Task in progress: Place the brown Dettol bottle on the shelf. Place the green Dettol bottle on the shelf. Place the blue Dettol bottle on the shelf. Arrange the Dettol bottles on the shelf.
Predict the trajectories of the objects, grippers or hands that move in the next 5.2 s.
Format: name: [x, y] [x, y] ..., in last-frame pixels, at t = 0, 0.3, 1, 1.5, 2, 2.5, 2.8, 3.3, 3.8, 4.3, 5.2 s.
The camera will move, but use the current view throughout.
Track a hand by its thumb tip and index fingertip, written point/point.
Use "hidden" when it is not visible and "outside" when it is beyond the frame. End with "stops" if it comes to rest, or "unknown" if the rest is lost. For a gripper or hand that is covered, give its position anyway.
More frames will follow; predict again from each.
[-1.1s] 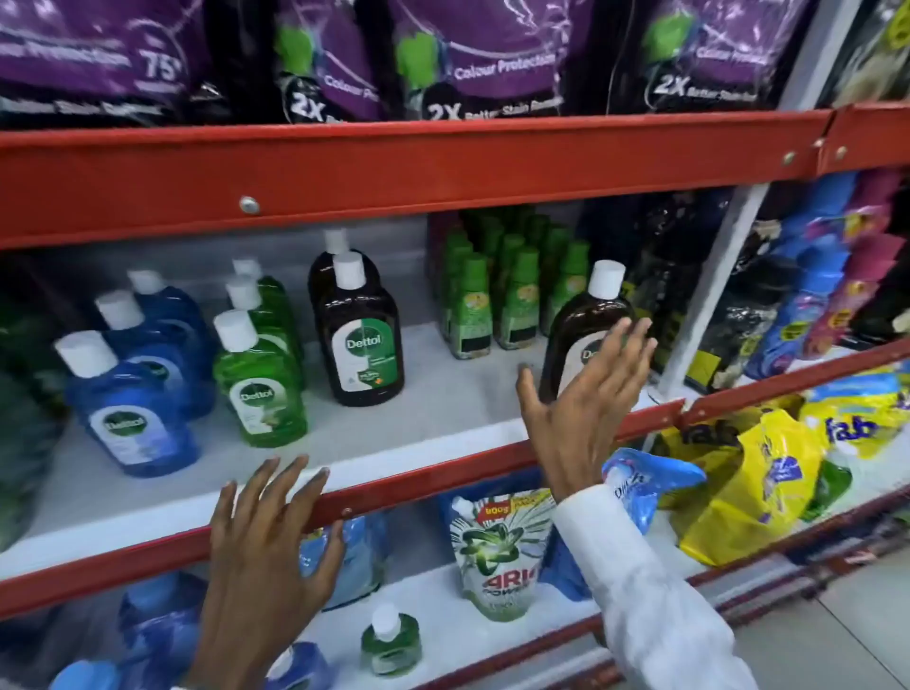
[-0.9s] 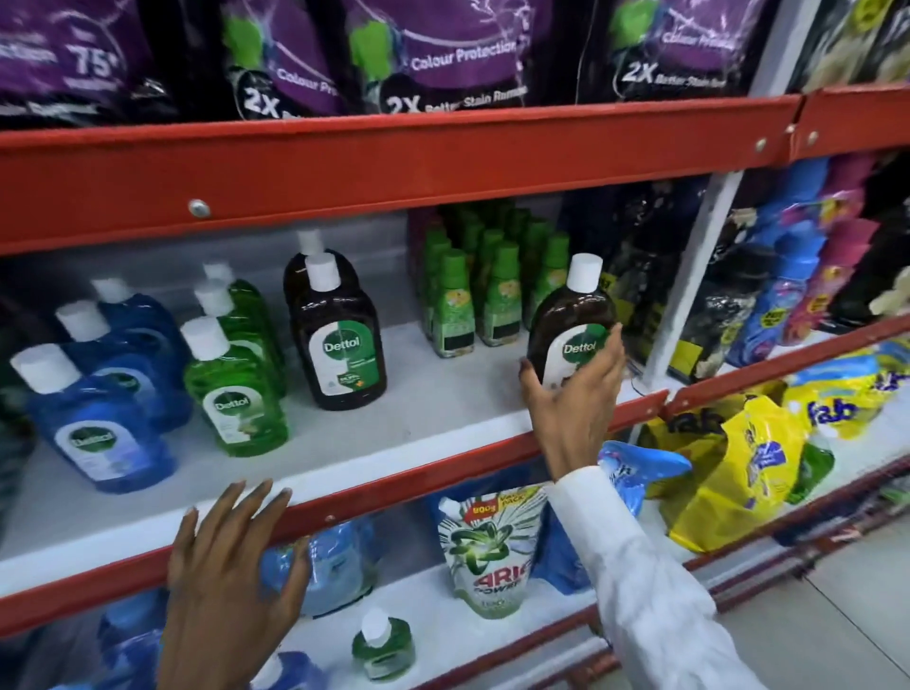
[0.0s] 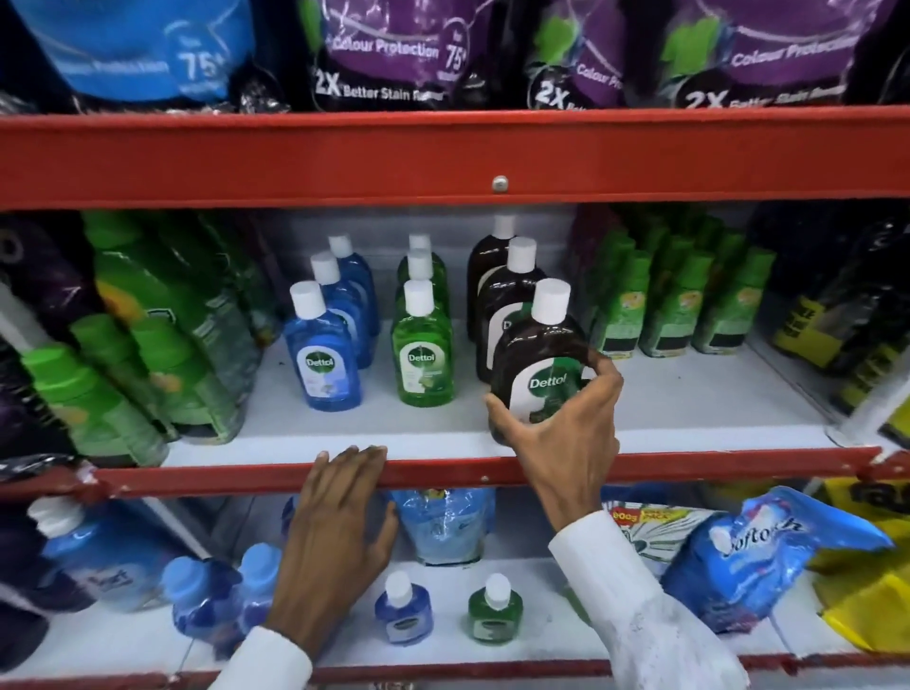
green Dettol bottle: [495, 610] [495, 610] [449, 538] [419, 400] stops
blue Dettol bottle: [404, 609] [404, 609] [404, 609] [404, 609] [404, 609] [395, 615] [353, 568] [282, 393] [294, 404] [308, 402] [304, 399]
left hand: [392, 507]/[381, 457] [356, 508]/[350, 461] [353, 510]/[357, 459] [350, 514]/[357, 458] [312, 521]/[315, 456] [301, 523]/[309, 457] [251, 524]/[258, 463] [245, 522]/[260, 462] [270, 472]/[260, 423] [301, 449]/[293, 422] [387, 450]/[375, 409]
right hand: [486, 397]/[586, 355] [507, 517]/[522, 474] [450, 563]/[456, 504] [413, 399]/[440, 361] [421, 420]/[439, 363] [397, 633]/[387, 591] [347, 582]/[362, 525] [272, 383]/[293, 338] [289, 413]/[313, 344] [331, 437]/[339, 409] [434, 446]/[454, 411]

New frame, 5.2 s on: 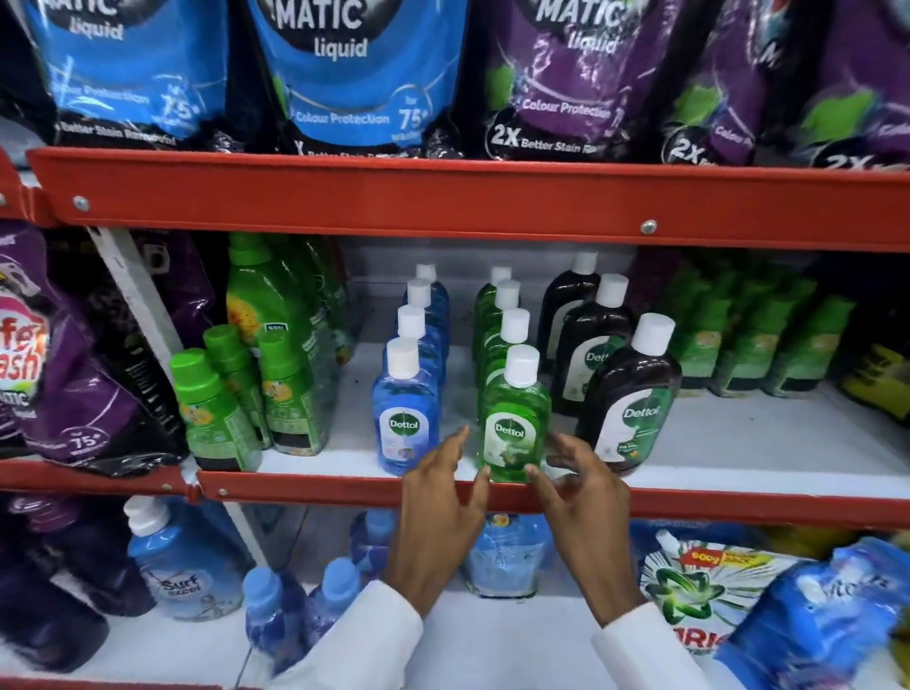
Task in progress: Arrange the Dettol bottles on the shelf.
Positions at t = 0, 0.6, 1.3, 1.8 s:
left hand: [488, 468]/[472, 427] [504, 458]/[494, 434] [609, 466]/[578, 429] [603, 450]/[593, 432]
right hand: [528, 467]/[547, 434] [538, 455]/[540, 426] [649, 456]/[654, 416] [646, 455]/[649, 426]

